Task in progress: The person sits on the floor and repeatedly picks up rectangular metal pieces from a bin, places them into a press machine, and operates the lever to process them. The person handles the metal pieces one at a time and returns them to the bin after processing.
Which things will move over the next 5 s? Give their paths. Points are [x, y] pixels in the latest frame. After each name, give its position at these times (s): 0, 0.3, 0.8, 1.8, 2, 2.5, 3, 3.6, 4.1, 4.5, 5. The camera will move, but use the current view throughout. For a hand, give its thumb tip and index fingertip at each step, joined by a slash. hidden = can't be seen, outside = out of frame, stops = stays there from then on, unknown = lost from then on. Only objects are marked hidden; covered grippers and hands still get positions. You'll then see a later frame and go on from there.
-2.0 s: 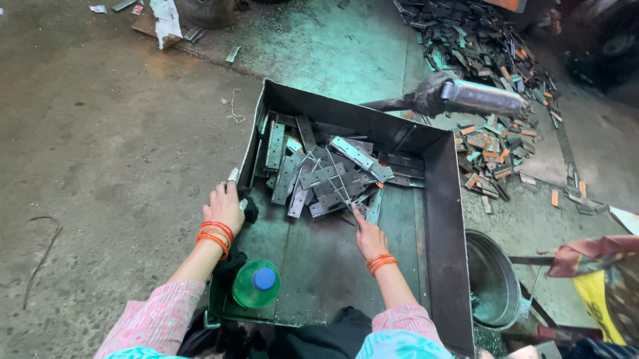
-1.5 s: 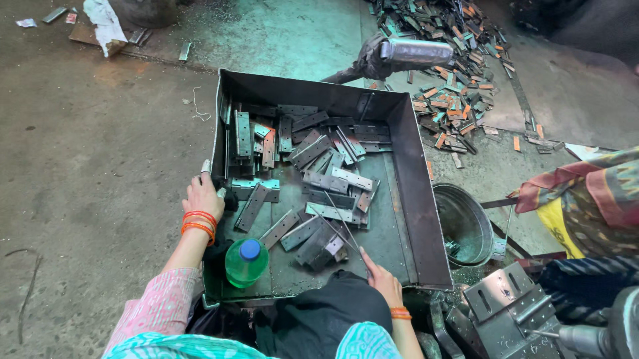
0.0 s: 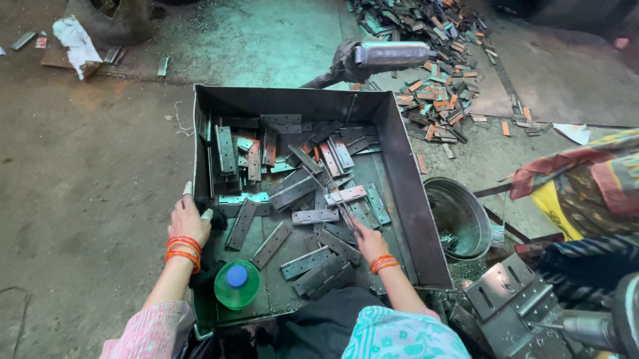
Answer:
bent metal wire hook: [337, 199] [341, 221] [344, 152] [366, 210] [391, 239] [388, 144] [368, 135] [317, 157] [317, 213] [326, 236] [329, 156]
right hand: [354, 233]/[351, 214] [362, 259]/[359, 238] [358, 187]/[358, 169] [375, 254]/[377, 232] [402, 278]/[407, 256] [387, 184]/[393, 169] [359, 152]/[360, 153] [331, 189]/[332, 173] [340, 248]/[336, 231] [356, 269]/[353, 250] [350, 187]/[347, 173]

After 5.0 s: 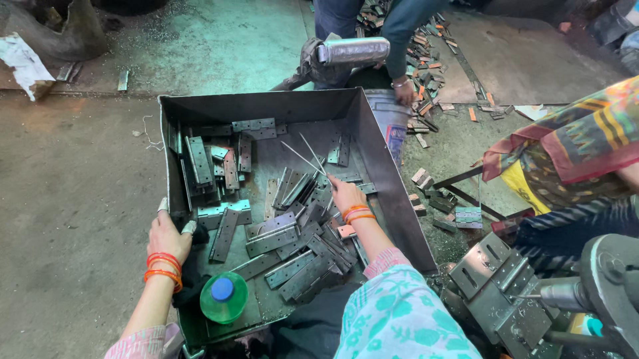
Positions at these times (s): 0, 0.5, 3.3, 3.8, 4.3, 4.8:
bent metal wire hook: [312, 160] [363, 185] outside hidden hidden hidden
right hand: [334, 189]/[330, 175] [372, 223]/[374, 208] outside outside outside outside

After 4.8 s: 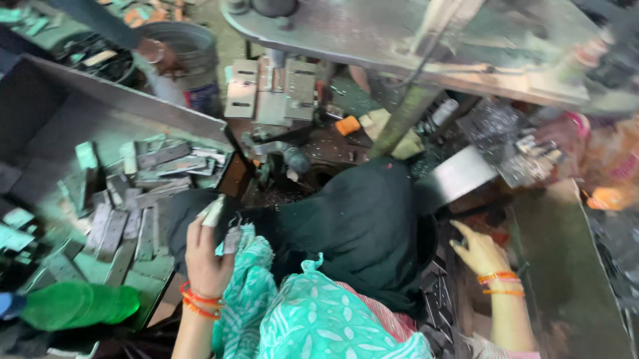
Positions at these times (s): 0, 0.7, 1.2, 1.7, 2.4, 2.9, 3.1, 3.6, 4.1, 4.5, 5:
press lever handle: [294, 159] [294, 159] [294, 159] [290, 158] [296, 167] [303, 191] [299, 180] [301, 186] [290, 174] [297, 189] [295, 187]
steel hinge: hidden [170, 219] [180, 221] [197, 138] [286, 112] [285, 109] [284, 110] [278, 99] [278, 99] [279, 94] [281, 94]
left hand: [228, 239]/[214, 210] [180, 233]/[162, 223] [188, 232]/[161, 222] [197, 151]/[170, 133] [282, 153]/[291, 131] [288, 143]/[290, 124] [279, 137]/[280, 125] [276, 125]/[276, 111] [278, 126]/[279, 117] [281, 129]/[280, 118] [284, 119]/[282, 105]
right hand: [451, 244]/[454, 221] [330, 193]/[321, 175] [284, 181]/[279, 161] [286, 177]/[281, 161] [287, 186]/[292, 154] [299, 222]/[298, 192] [297, 205]/[296, 178] [299, 219]/[296, 197] [290, 196]/[293, 179] [295, 220]/[293, 202] [292, 214]/[292, 194]

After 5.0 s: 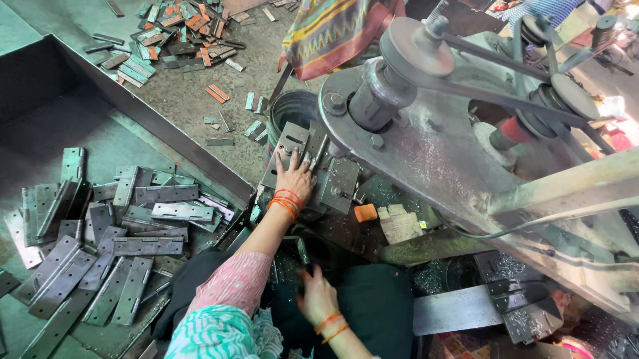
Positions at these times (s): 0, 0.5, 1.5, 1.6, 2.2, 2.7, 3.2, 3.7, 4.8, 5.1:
press lever handle: [304, 254] [305, 243] [308, 239] [309, 238] [310, 235] [309, 236] [327, 260] [327, 260] [305, 255] [306, 240]
steel hinge: [316, 152] [316, 148] [319, 151] [318, 152] [319, 158] [315, 185] [330, 198] [317, 180] [315, 164] [317, 159]
left hand: [312, 178]/[312, 162] [309, 179]/[308, 165] [311, 196]/[308, 185] [309, 191]/[310, 176] [317, 195]/[311, 174] [301, 209]/[303, 197] [304, 195]/[310, 182] [309, 213]/[306, 191] [304, 189]/[305, 182] [308, 182]/[311, 176]
right hand: [297, 288]/[302, 265] [303, 279]/[304, 258] [303, 263]/[309, 247] [304, 265]/[309, 249] [305, 264]/[310, 246] [304, 261]/[310, 242] [338, 215]/[352, 197] [317, 219]/[315, 199] [298, 292]/[301, 267] [306, 270]/[311, 250]

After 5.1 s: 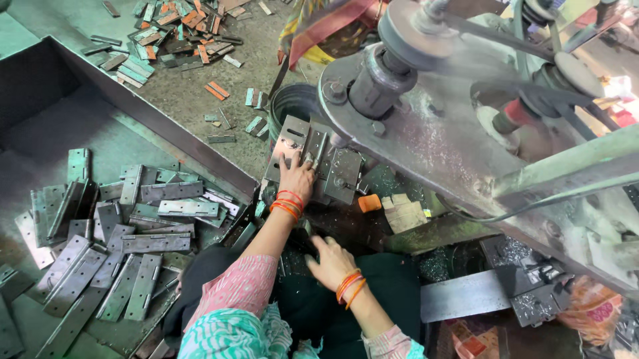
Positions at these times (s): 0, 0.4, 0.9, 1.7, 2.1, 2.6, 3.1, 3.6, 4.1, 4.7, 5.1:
press lever handle: [310, 231] [309, 240] [306, 252] [298, 231] [304, 230] [302, 229] [305, 227] [311, 225] [311, 226] [319, 229] [314, 227]
steel hinge: hidden hidden hidden [145, 261] [149, 258] [152, 262] [143, 267] [148, 262] [173, 223] [310, 167] [311, 165]
left hand: [310, 175]/[312, 168] [311, 181]/[310, 168] [313, 170]/[312, 156] [154, 271]/[139, 255] [157, 285]/[143, 265] [150, 287]/[143, 271] [152, 289]/[120, 273] [142, 276]/[117, 257] [164, 246]/[138, 216] [307, 209]/[313, 182] [300, 198]/[311, 185]
right hand: [311, 260]/[315, 241] [306, 274]/[307, 252] [300, 284]/[301, 265] [309, 239]/[312, 225] [311, 239]/[313, 224] [311, 242]/[312, 226] [313, 241]/[316, 227] [318, 235]/[318, 226] [315, 237]/[315, 226] [312, 244]/[315, 230] [308, 250]/[313, 233]

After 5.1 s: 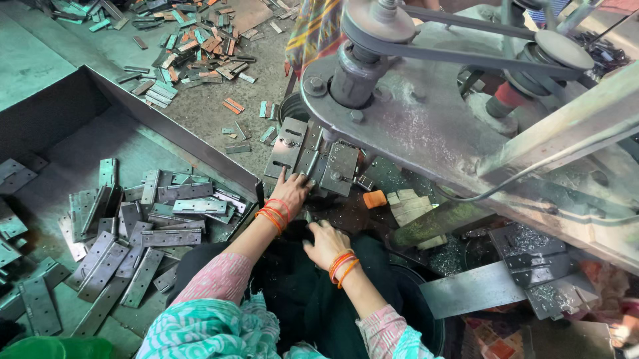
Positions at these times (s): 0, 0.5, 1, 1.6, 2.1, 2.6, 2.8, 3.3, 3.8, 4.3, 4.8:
press lever handle: [309, 219] [309, 236] [308, 243] [304, 226] [301, 226] [300, 247] [300, 235] [305, 247] [304, 226] stops
steel hinge: [310, 166] [309, 162] [310, 162] [307, 157] [305, 148] [308, 152] [307, 149] [313, 136] [307, 155] [309, 160] [289, 170]
left hand: [300, 197]/[311, 184] [302, 194]/[313, 179] [300, 198]/[311, 185] [299, 180]/[299, 172] [297, 178]/[298, 173] [301, 181]/[302, 175] [303, 183]/[300, 172] [303, 168]/[304, 159] [304, 189]/[301, 181] [303, 186]/[302, 179] [289, 193]/[294, 174]
right hand: [305, 242]/[311, 227] [304, 270]/[306, 250] [303, 282]/[303, 258] [303, 256]/[309, 237] [301, 259]/[304, 239] [297, 285]/[297, 263] [300, 269]/[304, 250] [300, 285]/[299, 265] [301, 253]/[305, 235] [304, 255]/[309, 237] [306, 233]/[314, 207]

